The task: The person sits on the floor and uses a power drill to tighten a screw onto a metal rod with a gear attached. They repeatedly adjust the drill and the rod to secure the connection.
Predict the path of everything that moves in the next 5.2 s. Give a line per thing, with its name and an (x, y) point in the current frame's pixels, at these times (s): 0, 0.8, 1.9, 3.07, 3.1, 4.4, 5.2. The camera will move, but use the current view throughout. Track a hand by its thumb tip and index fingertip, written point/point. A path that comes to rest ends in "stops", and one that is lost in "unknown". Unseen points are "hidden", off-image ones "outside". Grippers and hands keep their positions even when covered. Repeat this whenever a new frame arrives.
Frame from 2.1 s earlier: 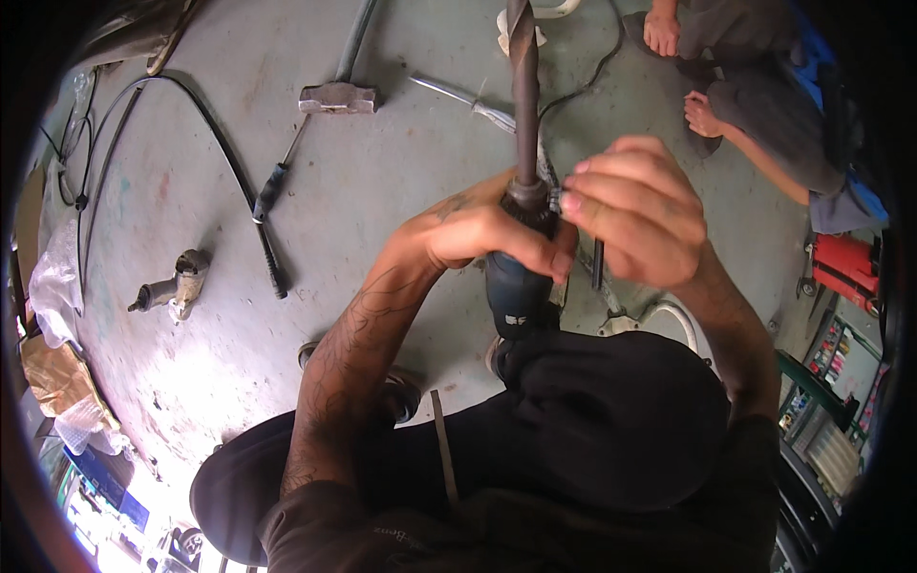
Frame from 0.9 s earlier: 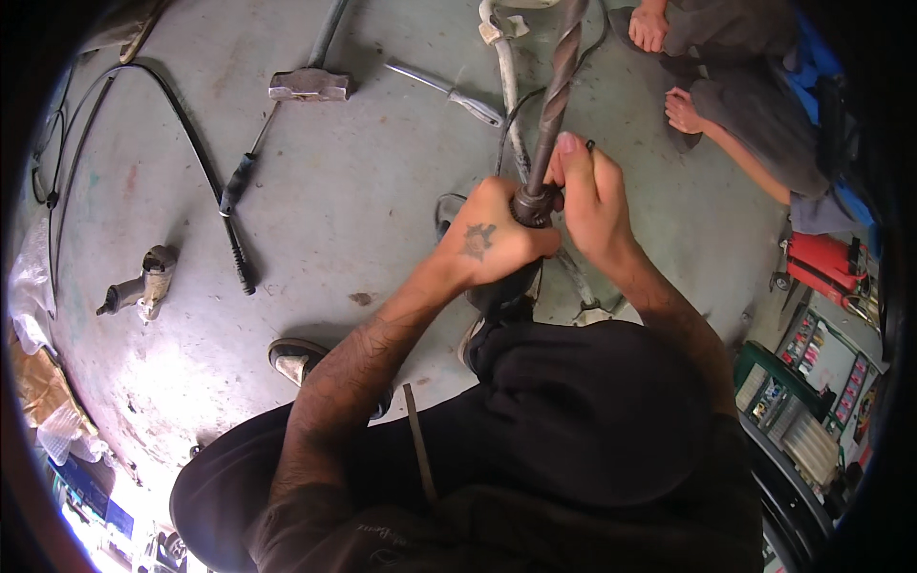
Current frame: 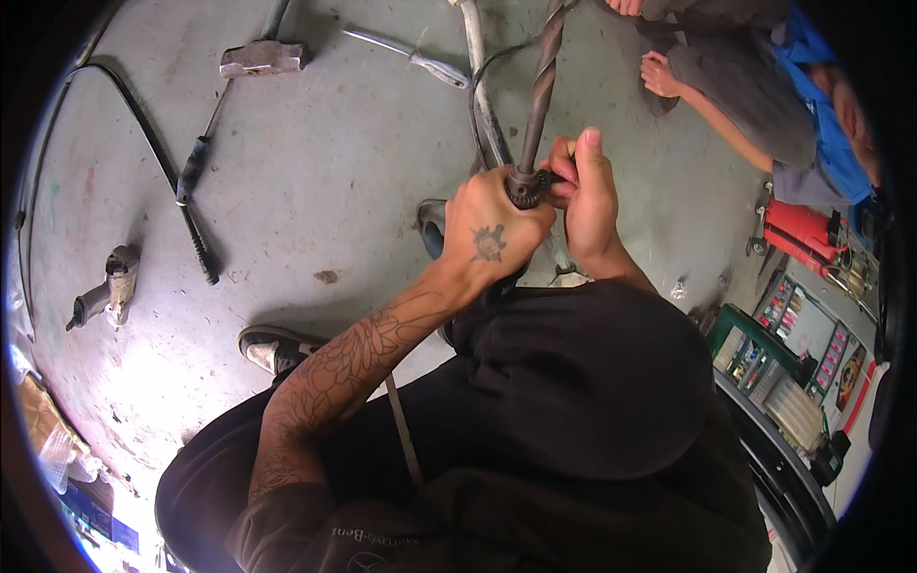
corded power drill: (494, 258) (506, 260) (479, 241) (447, 201) (446, 197) (458, 174) (473, 193)
long twist drill bit: (545, 83) (563, 107) (674, 244) (670, 154) (671, 150) (481, 60) (634, 244)
T-handle chuck key: (559, 182) (569, 185) (561, 217) (563, 166) (563, 162) (517, 158) hidden
left hand: (541, 200)/(527, 198) (571, 227)/(549, 223) (559, 278)/(543, 261) (542, 240)/(541, 222) (543, 236)/(544, 218) (529, 187)/(516, 174) (550, 225)/(547, 206)
right hand: (598, 122)/(571, 179) (554, 113)/(562, 158) (557, 189)/(554, 214) (563, 160)/(541, 165) (568, 153)/(544, 158) (514, 107)/(504, 98) (561, 184)/(558, 191)

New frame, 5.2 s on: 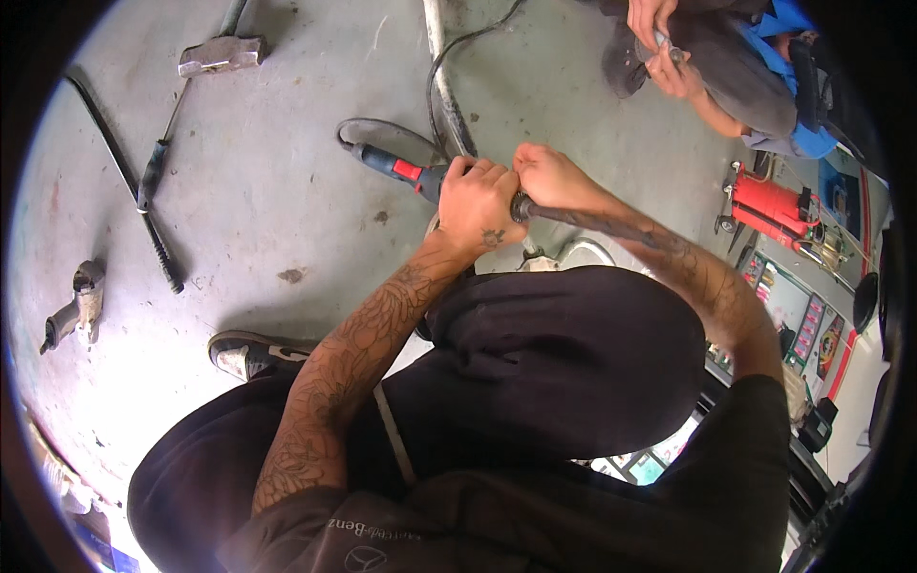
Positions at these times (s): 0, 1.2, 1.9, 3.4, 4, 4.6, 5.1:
corded power drill: (434, 182) (400, 140) (380, 166) (432, 201) (426, 204) (364, 199) (399, 195)
long twist drill bit: (602, 223) (596, 172) outside outside (490, 16) outside (476, 45)
T-handle chuck key: hidden (525, 157) (435, 95) (477, 107) (489, 115) (400, 87) (321, 74)
left hand: (514, 209)/(511, 190) (485, 185)/(487, 160) (407, 116)/(409, 103) (471, 126)/(458, 128) (471, 138)/(455, 127) (406, 144)/(393, 145) (412, 216)/(392, 203)
right hand: (524, 167)/(521, 175) (496, 136)/(481, 128) (412, 164)/(427, 66) (524, 69)/(486, 106) (517, 53)/(483, 107) (429, 106)/(436, 82) (841, 111)/(807, 143)

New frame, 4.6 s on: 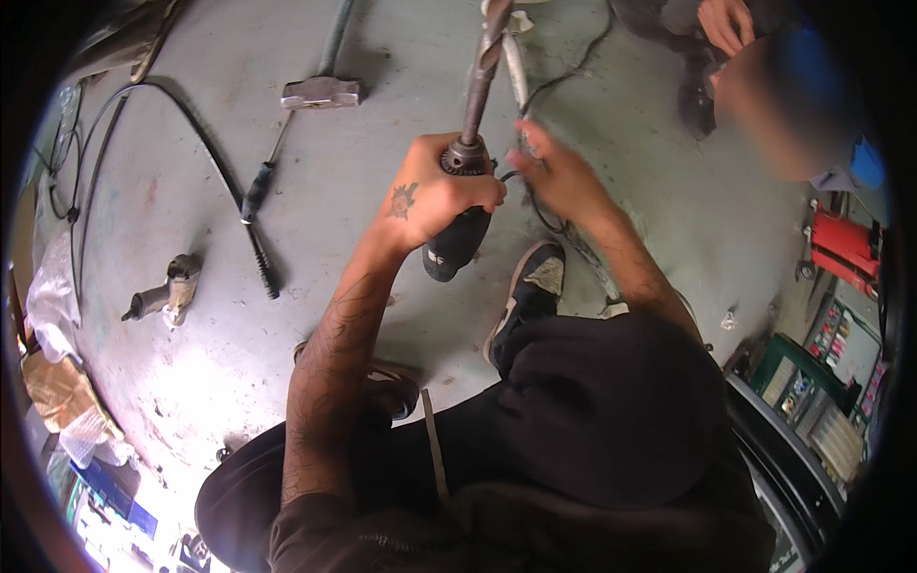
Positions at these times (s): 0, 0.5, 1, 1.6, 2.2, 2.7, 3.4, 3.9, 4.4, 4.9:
corded power drill: (456, 236) (487, 235) (482, 253) (422, 214) (378, 250) (406, 257) (400, 249) (431, 278) (435, 290) (450, 254)
long twist drill bit: (484, 64) (512, 117) (550, 207) (486, 105) (495, 135) stops
T-handle chuck key: (486, 137) (416, 122) (416, 122) (416, 122) hidden hidden (455, 148) (450, 207) (449, 206) (491, 187)
left hand: (493, 189)/(482, 189) (498, 255)/(481, 242) (505, 277)/(503, 257) (459, 232)/(447, 226) (404, 276)/(398, 270) (389, 257)/(377, 238) (442, 271)/(419, 258) (450, 273)/(461, 240) (455, 262)/(464, 247) (478, 236)/(467, 225)

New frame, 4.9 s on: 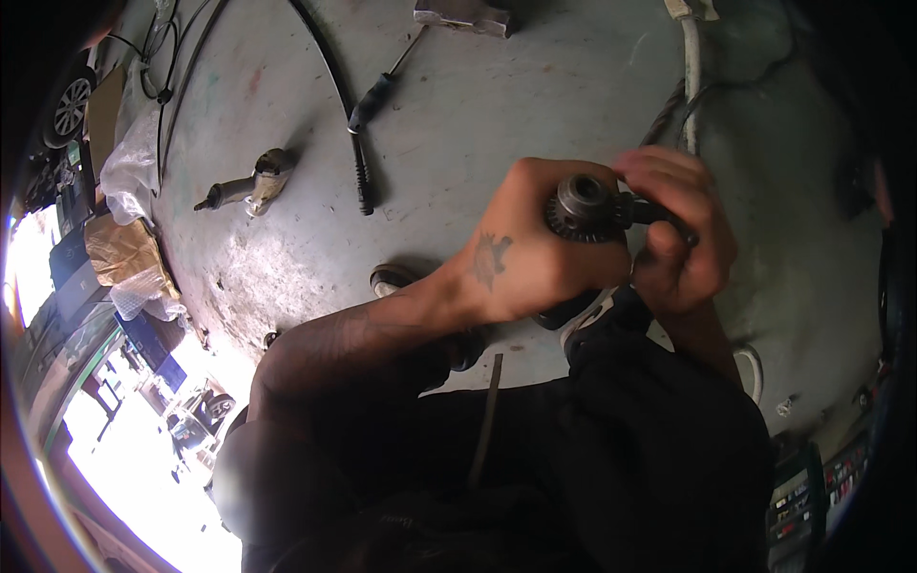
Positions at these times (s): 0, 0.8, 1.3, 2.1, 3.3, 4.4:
corded power drill: (576, 265) (553, 197) (556, 200) (541, 210) (572, 251) (546, 249)
T-handle chuck key: (653, 213) (620, 209) (631, 199) (598, 222) (641, 252) (593, 245)
left hand: (615, 260)/(607, 238) (566, 223)/(585, 198) (562, 228)/(580, 198) (567, 233)/(572, 217) (580, 285)/(583, 254) (552, 275)/(569, 255)
right hand: (643, 223)/(637, 173) (622, 172)/(635, 255) (615, 187)/(614, 232) (595, 195)/(595, 254) (612, 287)/(620, 206) (566, 218)/(623, 274)

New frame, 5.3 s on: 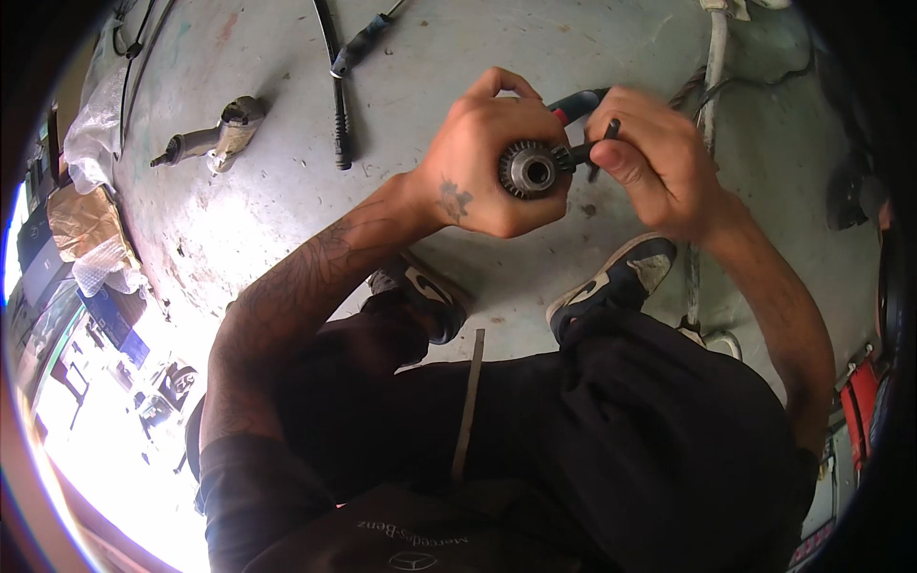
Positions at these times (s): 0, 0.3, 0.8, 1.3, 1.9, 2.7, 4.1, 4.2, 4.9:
corded power drill: (533, 158) (528, 155) (520, 146) (527, 147) (554, 138) (549, 129) (563, 84) (553, 84) (549, 111)
long twist drill bit: (688, 89) (688, 89) (688, 89) (697, 63) (810, 139) (650, 139) (554, 318) (552, 318) (604, 313)
T-handle chuck key: (595, 149) (586, 153) (561, 142) (595, 138) (627, 143) (616, 154) (593, 172) (586, 169) (577, 156)
left hand: (546, 187)/(550, 163) (537, 184)/(551, 155) (529, 172)/(534, 166) (540, 169)/(546, 157) (567, 179)/(573, 148) (562, 167)/(566, 144) (573, 188)/(586, 140) (577, 185)/(584, 133) (612, 178)/(582, 128)
right hand: (583, 155)/(602, 152) (588, 134)/(591, 188) (663, 99)/(673, 91) (686, 56)/(691, 32) (758, 172)/(781, 84) (622, 120)/(605, 144) (584, 174)/(555, 145) (581, 170)/(553, 143) (576, 178)/(614, 180)

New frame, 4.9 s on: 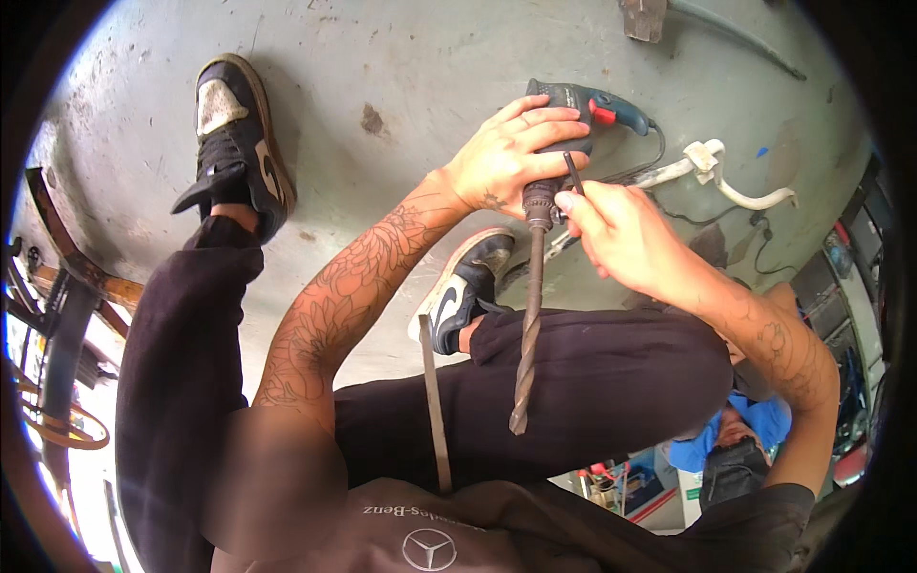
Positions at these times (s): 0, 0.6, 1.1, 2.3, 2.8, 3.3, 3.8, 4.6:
corded power drill: (563, 120) (561, 125) (556, 135) (584, 163) (594, 161) (581, 166) (595, 148) (602, 114)
long twist drill bit: (530, 329) (556, 325) (548, 326) (613, 319) (648, 306) (610, 319) (653, 303) outside
T-handle chuck key: (573, 183) (593, 186) (570, 193) (614, 175) (581, 118) (580, 151) hidden hidden
left hand: (560, 207)/(579, 159) (567, 180)/(582, 144) (560, 187)/(592, 140) (577, 173)/(604, 145) (583, 174)/(607, 144) (587, 183)/(605, 149) (582, 184)/(588, 144) (614, 93)/(606, 71)
right hand: (562, 200)/(582, 223) (598, 221)/(591, 159) (569, 189)/(583, 185) (607, 178)/(599, 151) (609, 145)/(593, 108) (612, 180)/(570, 140) (584, 171)/(599, 136) (591, 29)/(596, 50)

